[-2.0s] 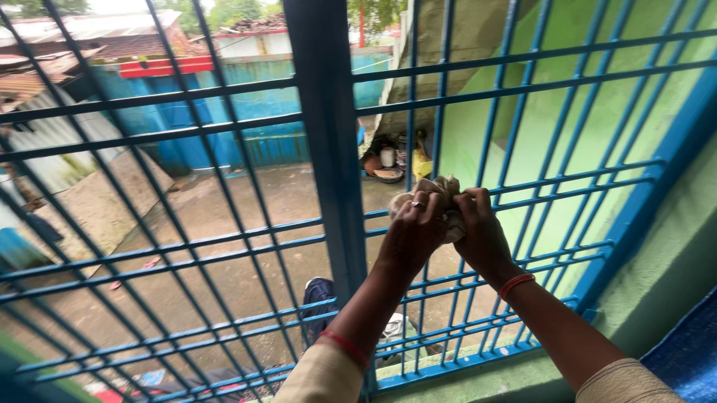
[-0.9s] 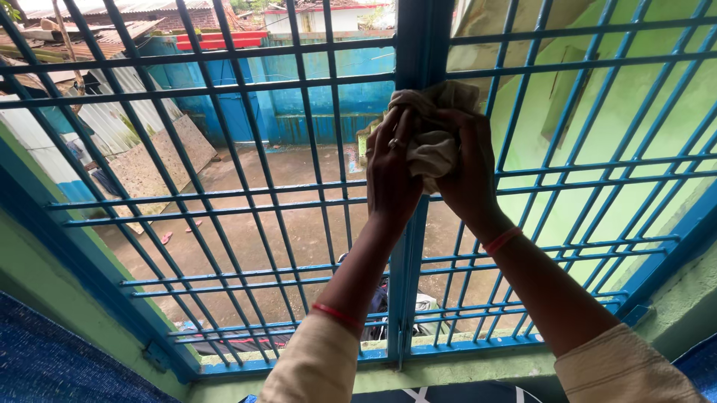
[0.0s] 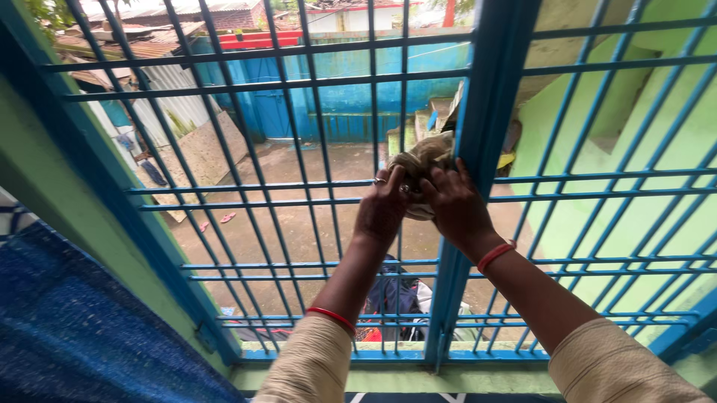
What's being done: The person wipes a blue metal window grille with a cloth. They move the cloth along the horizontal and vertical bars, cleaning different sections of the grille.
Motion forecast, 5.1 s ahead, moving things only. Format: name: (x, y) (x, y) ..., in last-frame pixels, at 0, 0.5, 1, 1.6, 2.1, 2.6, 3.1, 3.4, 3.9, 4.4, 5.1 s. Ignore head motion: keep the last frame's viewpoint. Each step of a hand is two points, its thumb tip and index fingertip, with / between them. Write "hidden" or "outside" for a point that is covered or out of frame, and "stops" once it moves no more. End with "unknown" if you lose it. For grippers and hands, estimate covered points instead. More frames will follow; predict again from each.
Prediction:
crumpled beige cloth: (421, 170) (392, 157) (381, 180) (343, 180) (325, 167) (324, 176) (282, 173) (277, 177) (244, 180) (266, 187) (282, 277)
left hand: (399, 190)/(401, 172) (364, 183)/(369, 160) (358, 192)/(358, 185) (326, 196)/(328, 187) (306, 182)/(307, 175) (309, 194)/(308, 183) (266, 195)/(267, 184) (264, 200)/(263, 189) (240, 205)/(238, 193) (251, 215)/(248, 195) (261, 292)/(266, 280)
right hand: (431, 199)/(424, 178) (407, 193)/(390, 173) (390, 202)/(380, 194) (348, 202)/(342, 192) (330, 189)/(325, 180) (332, 198)/(324, 186) (293, 210)/(280, 180) (291, 202)/(279, 195) (255, 223)/(233, 191) (279, 215)/(263, 206) (297, 284)/(287, 281)

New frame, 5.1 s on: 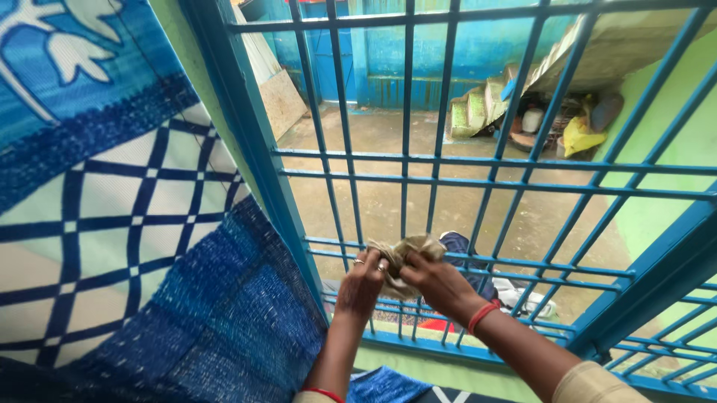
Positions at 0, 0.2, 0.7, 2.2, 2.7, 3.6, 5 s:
crumpled beige cloth: (401, 259) (372, 218) (381, 238) (541, 239) (581, 232) (587, 235) (632, 96)
left hand: (375, 271)/(383, 260) (345, 245)/(349, 228) (361, 258)/(365, 245) (525, 260)/(531, 242) (571, 267)/(579, 246) (577, 268)/(580, 255) (571, 137)/(597, 95)
right hand: (418, 269)/(407, 264) (388, 238)/(381, 234) (396, 261)/(386, 253) (570, 264)/(558, 249) (609, 249)/(605, 242) (605, 255)/(607, 256) (638, 141)/(648, 97)

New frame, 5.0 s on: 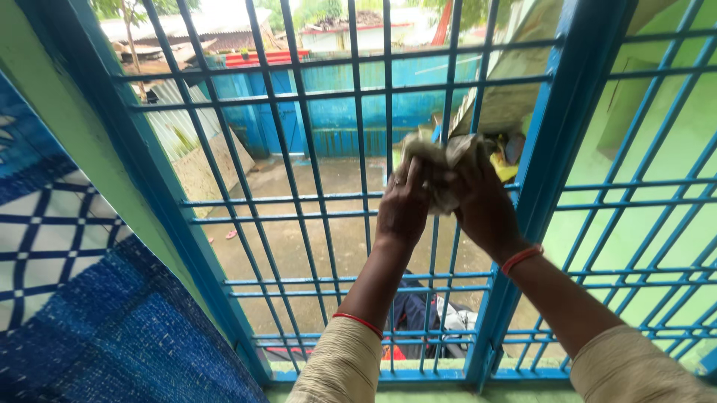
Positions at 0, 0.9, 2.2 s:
crumpled beige cloth: (441, 166) (448, 171) (471, 183)
left hand: (417, 194)/(424, 164) (446, 204)/(458, 168) (454, 207)/(464, 193)
right hand: (449, 196)/(443, 168) (474, 190)/(471, 178) (486, 197)/(482, 193)

